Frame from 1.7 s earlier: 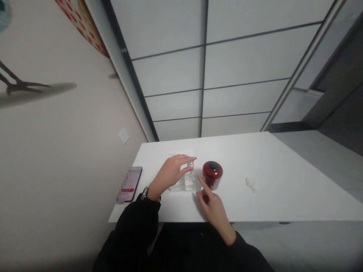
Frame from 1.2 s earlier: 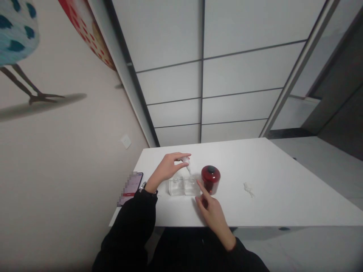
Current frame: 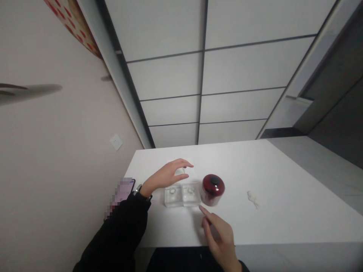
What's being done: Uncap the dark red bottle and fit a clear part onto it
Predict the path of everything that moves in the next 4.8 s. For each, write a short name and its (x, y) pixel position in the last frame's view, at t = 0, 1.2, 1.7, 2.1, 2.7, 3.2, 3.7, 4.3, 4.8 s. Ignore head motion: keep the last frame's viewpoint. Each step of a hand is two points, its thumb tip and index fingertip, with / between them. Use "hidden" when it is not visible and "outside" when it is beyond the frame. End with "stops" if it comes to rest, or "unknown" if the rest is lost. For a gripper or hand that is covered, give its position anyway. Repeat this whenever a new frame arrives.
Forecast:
dark red bottle: (212, 190) (212, 190) (212, 190) (212, 190) (212, 190) (212, 190) (210, 189) (210, 218) (199, 217)
black bottle cap: (214, 181) (213, 180) (213, 180) (214, 179) (236, 170) (210, 170) stops
clear square bottle: (173, 196) (173, 196) (173, 196) (173, 196) (173, 196) (173, 196) (173, 197) (163, 207) (170, 210)
left hand: (189, 175)/(194, 168) (187, 206)/(185, 175) (186, 205)/(185, 176) (187, 205)/(185, 176) (186, 206)/(185, 176) (186, 205)/(185, 175) (177, 210)/(168, 180) (163, 222)/(158, 193) (169, 225)/(167, 189)
right hand: (205, 220)/(197, 207) (208, 183)/(209, 176) (205, 183)/(208, 175) (211, 180)/(206, 176) (228, 170)/(225, 163) (206, 172)/(204, 166) (217, 183)/(215, 167) (206, 231)/(212, 203) (195, 233)/(205, 205)

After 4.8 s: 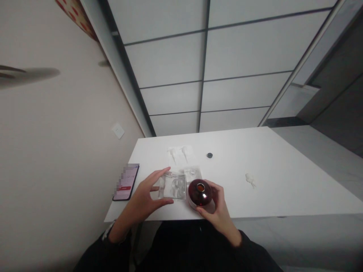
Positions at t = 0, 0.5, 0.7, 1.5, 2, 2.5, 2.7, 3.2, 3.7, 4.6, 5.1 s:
left hand: (173, 199)/(170, 169) (177, 197)/(178, 166) (178, 198)/(179, 166) (179, 198)/(184, 167) (179, 199)/(186, 167) (180, 197)/(188, 167) (180, 198)/(188, 167) (180, 197)/(189, 167) (180, 196)/(189, 167) (180, 196)/(189, 167) (179, 196)/(185, 168)

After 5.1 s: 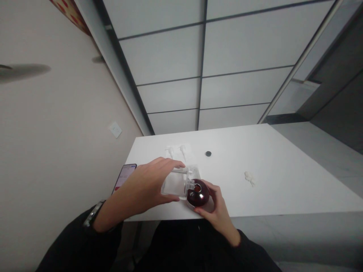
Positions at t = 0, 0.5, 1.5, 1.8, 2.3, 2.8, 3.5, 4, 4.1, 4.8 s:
clear square bottle: (176, 184) (177, 184) (177, 183) (178, 183) (178, 182) (178, 181) (179, 182) (182, 182) (182, 182) (185, 183)
left hand: (176, 197)/(182, 168) (176, 197)/(182, 171) (177, 196)/(185, 172) (176, 196)/(185, 172) (176, 195)/(186, 171) (175, 194)/(186, 172) (175, 195)/(187, 172) (177, 197)/(190, 174) (177, 197)/(190, 174) (179, 196)/(194, 174)

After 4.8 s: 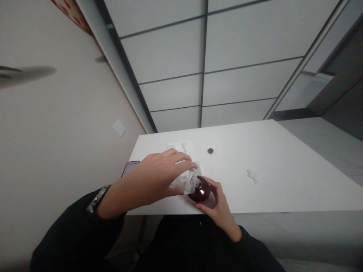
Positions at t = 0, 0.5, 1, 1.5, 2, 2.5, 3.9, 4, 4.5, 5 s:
dark red bottle: (201, 191) (201, 191) (202, 192) (203, 193) (204, 193) (204, 194) (209, 195) (209, 196) (212, 198) hidden
clear square bottle: (185, 179) (189, 180) (189, 180) (192, 181) (194, 182) (197, 183) hidden hidden hidden hidden
left hand: (179, 191)/(194, 170) (182, 190)/(197, 171) (181, 190)/(196, 172) (183, 190)/(197, 173) (185, 191)/(197, 174) (185, 182)/(196, 173) (190, 184)/(194, 178) (191, 184)/(194, 179) (191, 180)/(192, 182) (198, 186)/(197, 188)

